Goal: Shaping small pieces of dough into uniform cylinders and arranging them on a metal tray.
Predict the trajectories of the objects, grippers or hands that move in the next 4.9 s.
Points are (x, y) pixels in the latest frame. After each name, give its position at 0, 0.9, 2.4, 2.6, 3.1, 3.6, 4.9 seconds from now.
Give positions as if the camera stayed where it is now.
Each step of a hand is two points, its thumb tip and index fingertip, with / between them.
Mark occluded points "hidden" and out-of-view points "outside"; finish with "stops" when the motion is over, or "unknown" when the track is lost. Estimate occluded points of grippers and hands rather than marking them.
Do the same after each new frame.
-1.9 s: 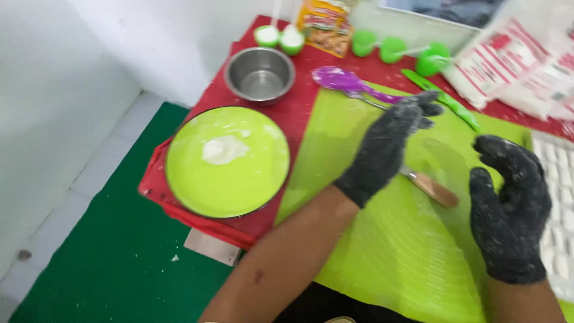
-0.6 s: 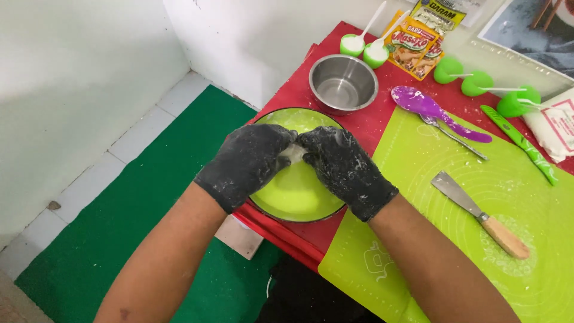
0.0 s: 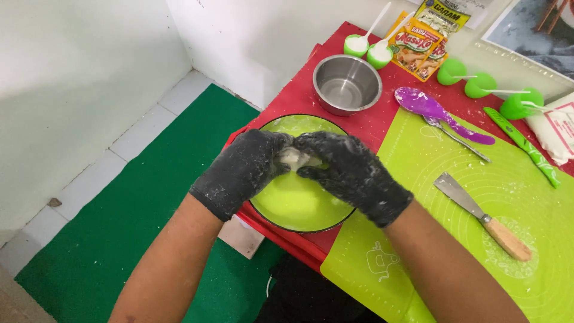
small piece of white dough: hidden hidden hidden hidden (561, 194) hidden outside
left hand: (297, 156)/(298, 128) (299, 162)/(301, 142) (504, 164)/(530, 112) outside (502, 127)/(525, 105) (523, 133)/(554, 126) outside
right hand: (296, 167)/(294, 146) (297, 158)/(292, 148) (498, 236)/(502, 164) outside (563, 190)/(549, 170) outside outside

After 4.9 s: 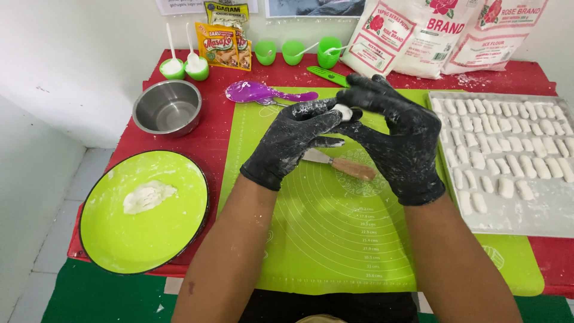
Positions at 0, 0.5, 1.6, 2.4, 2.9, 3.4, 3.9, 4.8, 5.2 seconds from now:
small piece of white dough: (343, 112) (297, 76) hidden hidden hidden hidden hidden hidden hidden
metal scraper with wooden handle: (332, 161) (332, 161) (355, 162) (355, 150) (362, 138) (369, 133) (376, 127) (401, 148) (397, 137)
left hand: (339, 118)/(349, 106) (298, 78)/(307, 74) (239, 80)/(248, 65) (246, 82)/(253, 71) (247, 80)/(254, 70) stops
right hand: (334, 116)/(341, 94) (337, 117)/(345, 98) (362, 169)/(356, 160) (367, 156)/(362, 146) (376, 149)/(367, 139) (378, 139)/(373, 130) (383, 135)/(378, 128) (413, 156)/(409, 150) (407, 145)/(401, 136)

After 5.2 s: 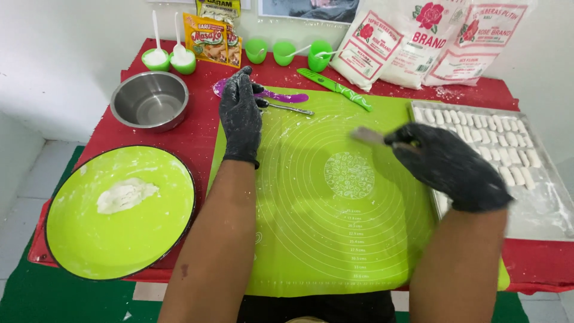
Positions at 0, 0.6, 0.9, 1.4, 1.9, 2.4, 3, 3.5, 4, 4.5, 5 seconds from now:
small piece of white dough: hidden hidden hidden hidden (260, 79) hidden hidden (322, 128) (304, 138) (289, 147) (321, 119)
metal scraper with wooden handle: (389, 142) (375, 142) (368, 133) (366, 130) (386, 130) (398, 143) stops
left hand: (244, 77)/(249, 68) (242, 78)/(249, 68) (243, 77)/(248, 67) (244, 77)/(249, 67) (263, 76)/(261, 57) (336, 131)/(340, 119) (334, 104)/(353, 101) (250, 88)/(276, 64) (326, 104)/(338, 82) (233, 95)/(247, 70) (294, 91)/(318, 74)
right hand: (397, 150)/(391, 142) (378, 148)/(377, 145) (366, 136)/(369, 130) (372, 136)/(367, 131) (393, 135)/(387, 127) (331, 141)/(328, 103) (303, 137)/(296, 120) (318, 129)/(308, 115) (335, 131)/(323, 120) (286, 155)/(281, 134) (317, 123)/(321, 104)

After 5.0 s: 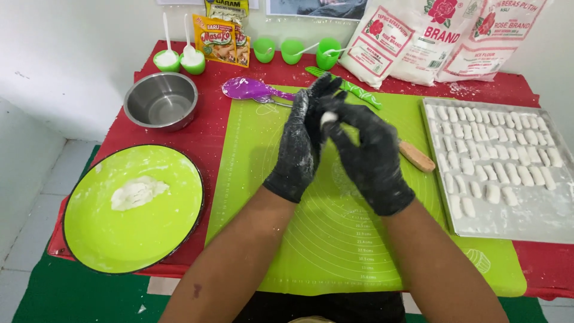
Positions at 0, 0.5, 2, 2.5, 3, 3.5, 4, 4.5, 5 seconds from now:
small piece of white dough: (328, 118) (354, 140) (313, 134) (356, 112) (356, 103) (381, 109) (404, 115) (361, 140) (306, 134)
left hand: (301, 90)/(326, 73) (349, 108)/(367, 102) (293, 106)/(300, 87) (318, 91)/(329, 63) (361, 110)/(352, 86) (358, 115)/(362, 113) (323, 94)/(349, 87) (353, 116)/(370, 100) (251, 89)/(258, 65)
right hand: (324, 122)/(328, 103) (368, 101)/(364, 72) (304, 148)/(298, 120) (352, 108)/(346, 97) (368, 102)/(358, 100) (349, 117)/(349, 98) (410, 90)/(392, 92) (355, 116)/(361, 79) (294, 144)/(296, 117)

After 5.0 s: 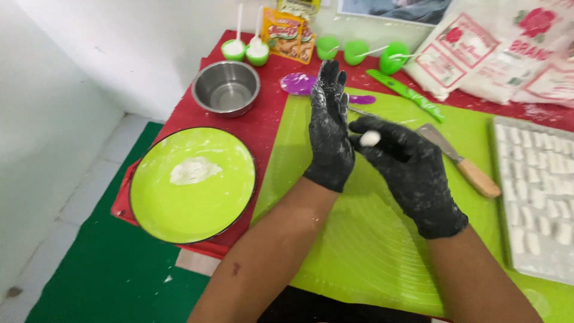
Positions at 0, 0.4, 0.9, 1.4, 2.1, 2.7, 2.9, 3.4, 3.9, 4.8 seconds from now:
small piece of white dough: (370, 138) (415, 119) (404, 121) (403, 123) (402, 126) (407, 134) (411, 136) (409, 130) (413, 132) (409, 122)
left hand: (316, 87)/(325, 64) (390, 103)/(396, 82) (409, 126)/(403, 109) (411, 129)/(407, 117) (405, 133)/(406, 116) (407, 132)/(409, 119) (413, 131)/(417, 120) (396, 124)/(401, 116) (409, 128)/(412, 119) (403, 119)/(406, 110)
right hand: (355, 147)/(361, 120) (416, 117)/(409, 108) (397, 129)/(409, 108) (400, 129)/(407, 113) (399, 136)/(410, 120) (396, 137)/(408, 118) (391, 143)/(408, 115) (394, 138)/(407, 117) (414, 131)/(427, 103) (424, 126)/(433, 100)

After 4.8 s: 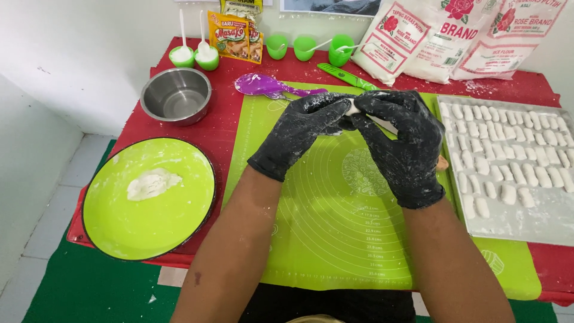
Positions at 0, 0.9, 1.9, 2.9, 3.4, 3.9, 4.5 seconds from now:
small piece of white dough: (352, 108) (354, 102) (362, 105) (358, 105) (360, 110) (363, 115) hidden
left hand: (346, 105)/(350, 96) (353, 107)/(352, 89) (358, 109)/(358, 88) (356, 106)/(358, 95) (355, 113)/(357, 99) (354, 111)/(357, 110) (334, 97)/(341, 73)
right hand: (362, 109)/(367, 84) (355, 114)/(370, 92) (365, 105)/(366, 92) (352, 110)/(362, 83) (349, 114)/(362, 88) (348, 125)/(365, 90) (358, 127)/(341, 103)

